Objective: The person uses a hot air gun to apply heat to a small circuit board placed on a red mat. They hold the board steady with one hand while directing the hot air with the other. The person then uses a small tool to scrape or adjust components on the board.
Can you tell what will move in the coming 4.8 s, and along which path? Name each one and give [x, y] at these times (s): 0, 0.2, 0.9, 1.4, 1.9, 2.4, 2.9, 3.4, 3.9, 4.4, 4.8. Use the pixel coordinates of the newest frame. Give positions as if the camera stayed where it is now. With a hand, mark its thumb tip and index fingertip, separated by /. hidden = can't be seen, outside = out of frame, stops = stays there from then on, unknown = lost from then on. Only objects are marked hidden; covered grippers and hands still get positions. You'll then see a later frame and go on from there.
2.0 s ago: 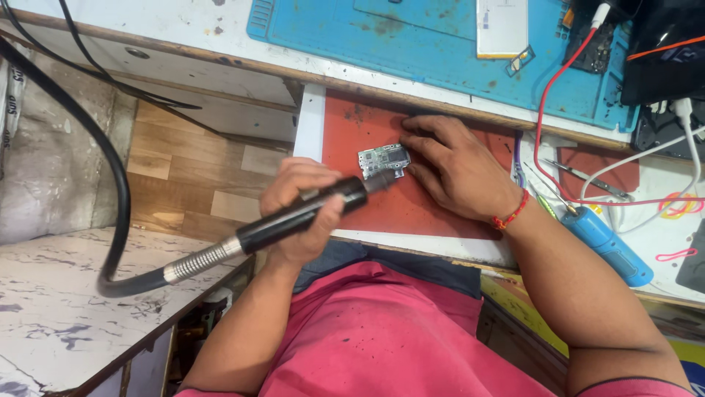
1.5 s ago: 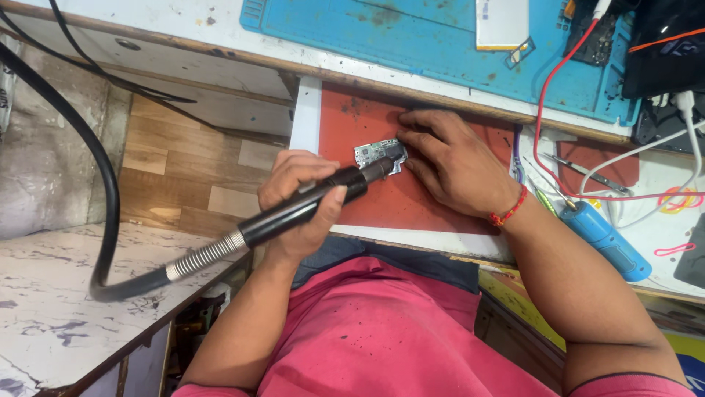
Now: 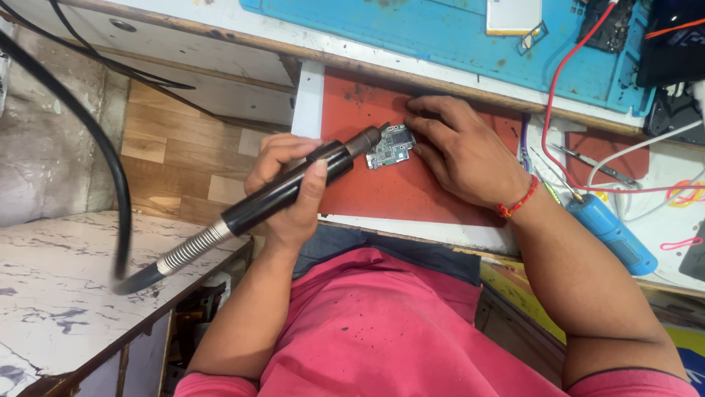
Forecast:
small circuit board: [389, 146] [387, 144] [387, 143] [388, 145] [399, 142] [396, 132] [398, 140] [394, 144] [389, 150] [388, 147] [391, 141]
left hand: [321, 163]/[311, 150] [339, 176]/[326, 167] [340, 180]/[331, 167] [322, 168]/[313, 155] [327, 174]/[319, 165] [319, 169]/[308, 160] [324, 168]/[313, 160] [321, 167]/[308, 154] [330, 166]/[317, 154] [334, 171]/[321, 154] [312, 164]/[301, 151]
right hand: [417, 149]/[407, 117] [415, 148]/[406, 116] [416, 148]/[405, 116] [412, 152]/[402, 114] [403, 168]/[406, 122] [410, 156]/[407, 106] [415, 160]/[408, 115] [422, 148]/[410, 114] [416, 156]/[406, 122] [415, 152]/[406, 118] [417, 147]/[413, 116]

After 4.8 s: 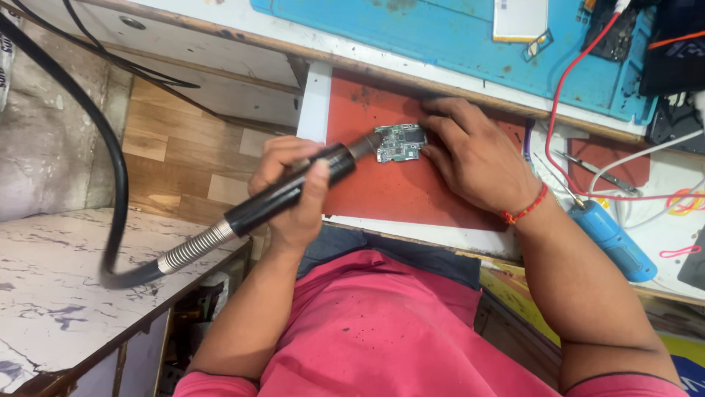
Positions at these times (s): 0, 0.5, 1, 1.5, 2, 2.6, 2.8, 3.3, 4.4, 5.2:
black hot air gun: [283, 195] [286, 190] [287, 189] [293, 187] [285, 196] [275, 214] [278, 217] [278, 214] [280, 204] [290, 205]
left hand: [322, 163]/[311, 150] [329, 161]/[319, 151] [328, 160]/[320, 148] [336, 159]/[323, 147] [328, 166]/[315, 155] [330, 198]/[319, 175] [335, 199]/[319, 177] [337, 188]/[319, 167] [334, 183]/[319, 165] [341, 184]/[322, 166]

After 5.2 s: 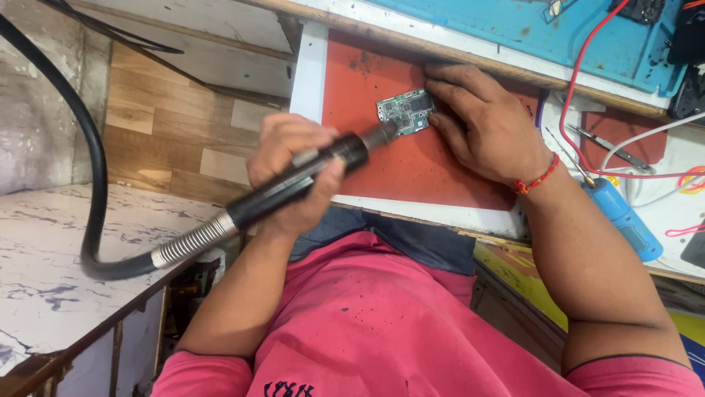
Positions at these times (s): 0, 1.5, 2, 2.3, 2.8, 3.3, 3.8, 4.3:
black hot air gun: [290, 185] [289, 181] [286, 178] [274, 178] [285, 182] [275, 180] stops
small circuit board: [405, 112] [401, 117] [402, 116] [415, 123] [421, 133] [417, 130] stops
left hand: [343, 162]/[322, 143] [343, 159]/[330, 144] [343, 158]/[327, 141] [326, 148]/[310, 130] [341, 163]/[331, 143] [327, 158]/[315, 139] [325, 155]/[311, 135] [326, 166]/[314, 147]
right hand: [433, 120]/[428, 84] [433, 122]/[422, 83] [434, 129]/[430, 92] [444, 151]/[455, 101] [418, 153]/[438, 109] [431, 152]/[439, 110] [441, 147]/[437, 107] [441, 139]/[441, 105]

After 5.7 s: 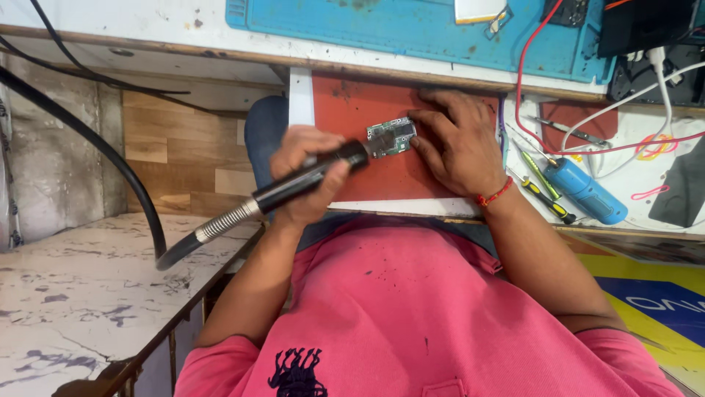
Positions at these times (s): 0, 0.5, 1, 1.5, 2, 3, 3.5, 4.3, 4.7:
black hot air gun: [303, 181] [309, 182] [312, 192] [297, 176] [295, 168] [301, 183] [301, 180] [316, 186] [308, 184]
small circuit board: [391, 137] [392, 132] [393, 133] [402, 123] [407, 122] [401, 127] [399, 127] [395, 133] [396, 124]
left hand: [348, 165]/[334, 149] [357, 171]/[344, 151] [360, 180]/[348, 160] [339, 153]/[325, 139] [335, 145]/[324, 133] [345, 166]/[332, 152] [343, 165]/[332, 151] [360, 171]/[342, 151] [352, 168]/[336, 148]
right hand: [415, 141]/[415, 113] [417, 138]/[418, 110] [417, 136]/[419, 108] [426, 130]/[430, 103] [430, 128]/[433, 102] [425, 134]/[426, 107] [423, 135]/[424, 107] [417, 140]/[416, 111] [422, 134]/[419, 106]

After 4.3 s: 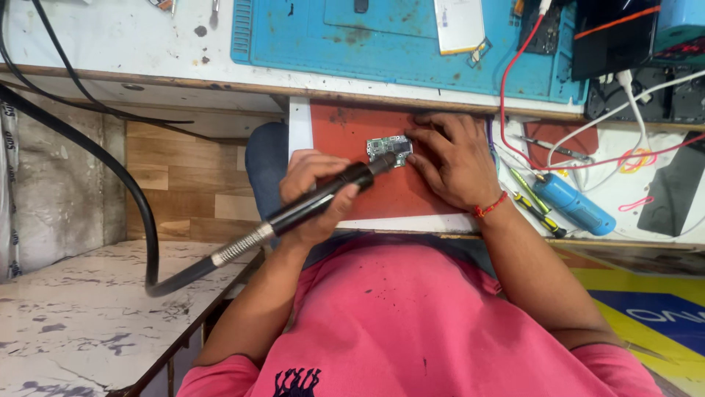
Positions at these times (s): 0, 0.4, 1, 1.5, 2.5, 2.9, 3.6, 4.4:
black hot air gun: [315, 202] [308, 200] [303, 192] [298, 191] [276, 187] [281, 184] [300, 189] [297, 194]
left hand: [357, 187]/[340, 169] [349, 184]/[334, 166] [343, 176]/[328, 160] [336, 173]/[325, 160] [313, 165]/[317, 158] [320, 171]/[322, 164] [341, 175]/[335, 164] [338, 178]/[333, 167]

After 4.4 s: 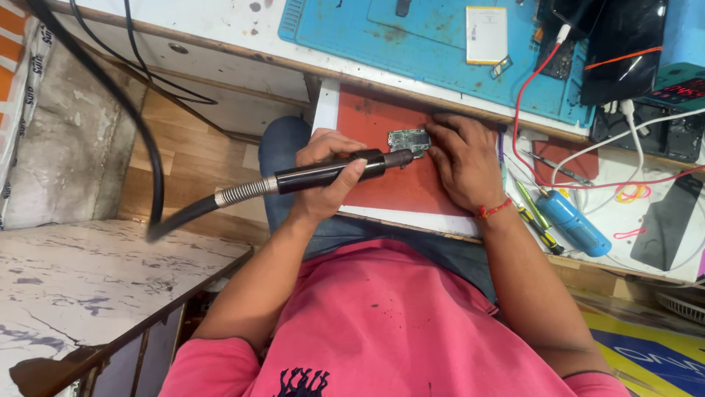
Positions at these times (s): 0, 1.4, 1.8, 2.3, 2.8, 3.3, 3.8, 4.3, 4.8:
black hot air gun: [323, 174] [322, 164] [323, 161] [317, 160] [321, 160] stops
left hand: [365, 164]/[360, 153] [361, 146]/[351, 136] [360, 147]/[349, 131] [351, 144]/[340, 129] [353, 142]/[342, 127] [359, 151]/[349, 140] [357, 146]/[348, 135] [364, 156]/[353, 143] [362, 150]/[352, 139]

